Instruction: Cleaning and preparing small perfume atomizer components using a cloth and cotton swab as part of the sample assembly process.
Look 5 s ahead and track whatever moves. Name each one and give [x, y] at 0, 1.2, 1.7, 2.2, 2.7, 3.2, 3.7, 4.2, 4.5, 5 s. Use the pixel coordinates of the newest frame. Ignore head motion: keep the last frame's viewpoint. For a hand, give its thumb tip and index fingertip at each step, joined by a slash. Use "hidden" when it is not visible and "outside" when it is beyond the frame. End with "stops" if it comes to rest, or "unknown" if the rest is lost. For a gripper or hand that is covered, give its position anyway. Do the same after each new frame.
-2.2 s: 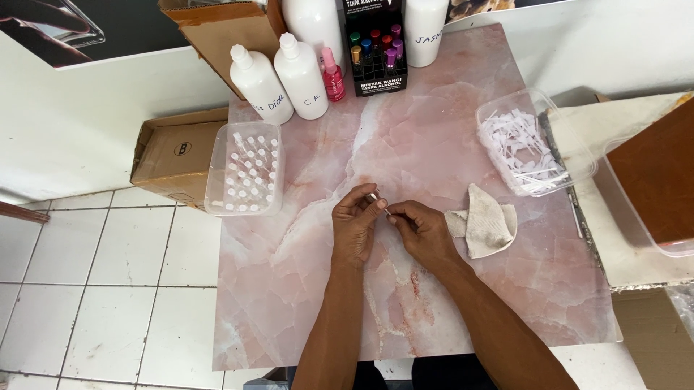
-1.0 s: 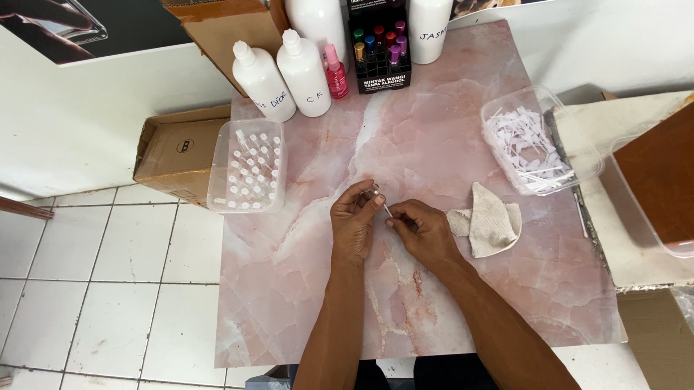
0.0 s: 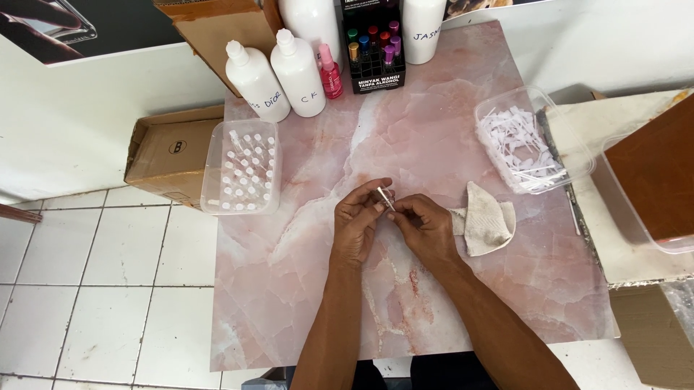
small clear glass vial: [383, 195] [376, 196] [364, 190] [372, 194] [371, 194] [370, 198] [363, 192] [380, 197] [378, 196] [365, 190]
white cotton swab: [390, 206] [388, 205] [387, 203] [393, 203] [392, 205] [386, 207] [409, 193] [416, 195] [402, 207] [387, 205]
left hand: [387, 206]/[381, 182] [382, 198]/[380, 176] [370, 193]/[361, 181] [376, 193]/[370, 185] [371, 195]/[371, 181] [378, 202]/[372, 184] [362, 193]/[355, 183] [382, 200]/[373, 189] [381, 198]/[371, 188] [370, 195]/[357, 180]
right hand: [387, 211]/[391, 211] [389, 211]/[389, 208] [391, 211]/[389, 204] [405, 200]/[395, 202] [399, 207]/[394, 206] [386, 213]/[388, 205] [405, 202]/[401, 196] [402, 198]/[405, 191] [390, 206]/[392, 197] [396, 215]/[380, 196]

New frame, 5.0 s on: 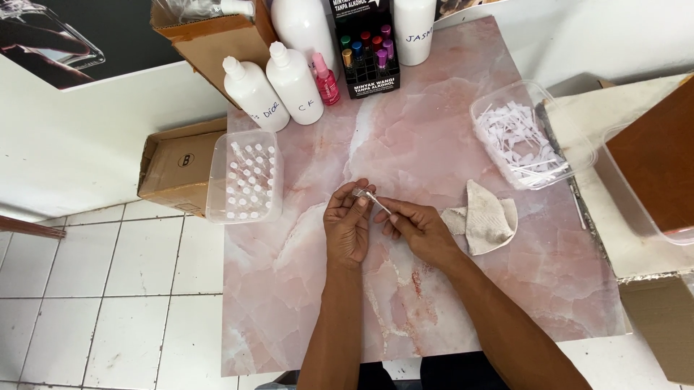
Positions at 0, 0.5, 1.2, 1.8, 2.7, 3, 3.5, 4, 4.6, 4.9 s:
small clear glass vial: [362, 194] [368, 196] [375, 197] [372, 202] [369, 196] [374, 200] [375, 198] [371, 197] [375, 198] [377, 199]
left hand: [366, 199]/[354, 185] [373, 201]/[362, 185] [383, 202]/[372, 187] [384, 203]/[371, 187] [379, 206]/[364, 187] [384, 207]/[370, 188] [377, 207]/[369, 190] [371, 202]/[364, 187] [382, 206]/[368, 188] [383, 206]/[375, 187]
right hand: [393, 218]/[377, 199] [389, 215]/[379, 208] [393, 210]/[384, 209] [394, 208]/[388, 208] [395, 206]/[389, 204] [403, 201]/[395, 205] [397, 206]/[389, 205] [390, 212]/[387, 208] [396, 209]/[385, 209] [395, 210]/[386, 208]

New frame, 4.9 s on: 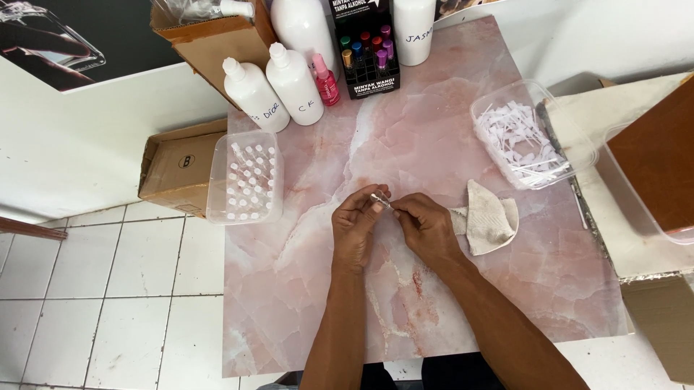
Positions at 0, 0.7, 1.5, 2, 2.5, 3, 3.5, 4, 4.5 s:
small clear glass vial: [378, 198] [378, 201] [377, 201] [377, 199] [378, 201] [364, 196] [372, 202] [376, 202] [379, 204]
left hand: [384, 205]/[376, 187] [382, 206]/[373, 188] [384, 209]/[372, 192] [380, 206]/[371, 190] [382, 208]/[372, 191] [365, 203]/[360, 187] [370, 208]/[363, 193] [373, 206]/[369, 188] [382, 211]/[374, 190]

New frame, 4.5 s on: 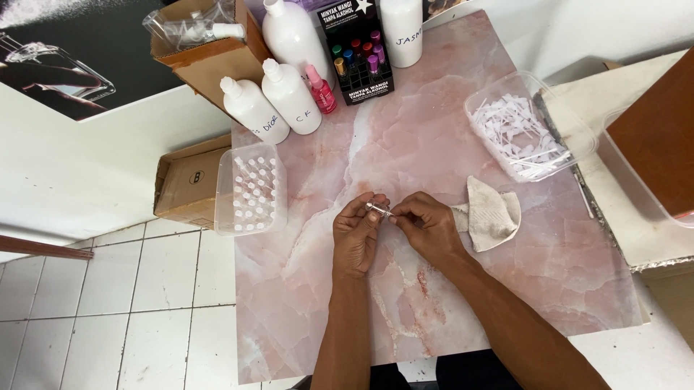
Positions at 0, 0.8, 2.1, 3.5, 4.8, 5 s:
left hand: [380, 214]/[371, 193] [379, 212]/[364, 196] [382, 208]/[372, 190] [375, 193]/[381, 193] [369, 199]/[372, 193] [376, 205]/[376, 189]
right hand: [393, 214]/[389, 214] [384, 226]/[380, 225] [389, 213]/[384, 211] [396, 214]/[387, 213] stops

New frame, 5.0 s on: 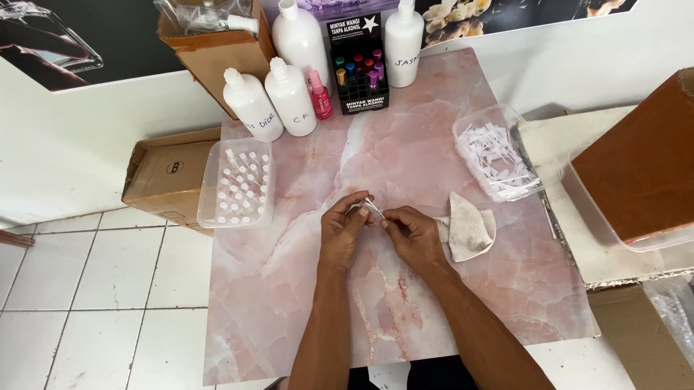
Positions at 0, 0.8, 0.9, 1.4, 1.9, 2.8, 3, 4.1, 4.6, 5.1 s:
white cotton swab: [382, 214] [377, 215] [373, 210] [381, 206] [383, 202] [380, 207] [380, 202] stops
left hand: [367, 208]/[368, 193] [359, 195]/[358, 195] [348, 192]/[348, 191] [358, 200]/[361, 191] [362, 199]/[362, 187] [359, 195]/[358, 187] [357, 197]/[361, 186] [364, 201]/[366, 190] stops
right hand: [383, 221]/[378, 217] [381, 218]/[375, 215] [382, 215]/[375, 213] [388, 208]/[381, 204] [391, 206]/[383, 202] [386, 210]/[379, 206] [394, 203]/[384, 200] stops

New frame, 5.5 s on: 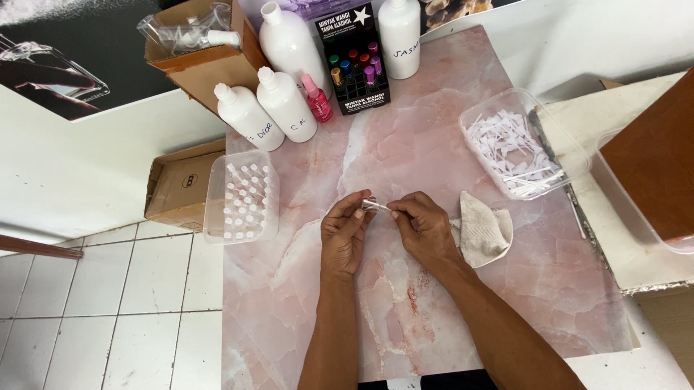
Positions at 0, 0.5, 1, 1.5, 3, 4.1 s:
right hand: [393, 211]/[386, 208] [387, 217]/[377, 215] [394, 213]/[385, 212] [392, 213]/[384, 212] [383, 221]/[377, 217] [385, 217]/[379, 221]

